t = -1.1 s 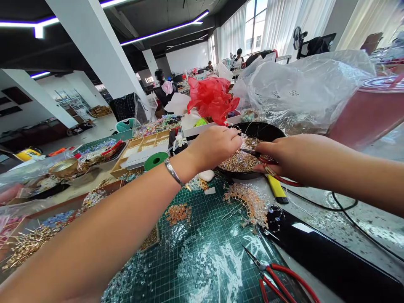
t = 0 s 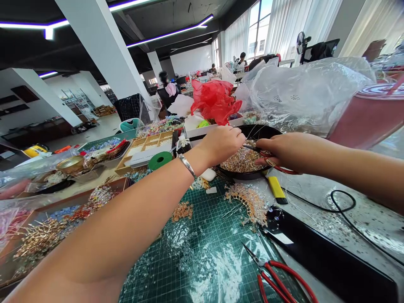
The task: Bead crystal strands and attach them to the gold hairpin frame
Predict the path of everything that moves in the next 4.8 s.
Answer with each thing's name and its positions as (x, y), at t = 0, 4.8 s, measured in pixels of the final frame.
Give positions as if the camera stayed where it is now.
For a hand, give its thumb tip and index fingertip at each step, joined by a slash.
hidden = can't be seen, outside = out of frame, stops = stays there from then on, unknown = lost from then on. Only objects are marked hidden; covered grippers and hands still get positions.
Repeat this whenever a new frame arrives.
gold hairpin with clear crystal beads: (249, 145) (215, 290)
black-bladed shears with red handles: (268, 157) (275, 255)
left hand: (236, 139)/(237, 142) outside
right hand: (254, 161)/(264, 155) outside

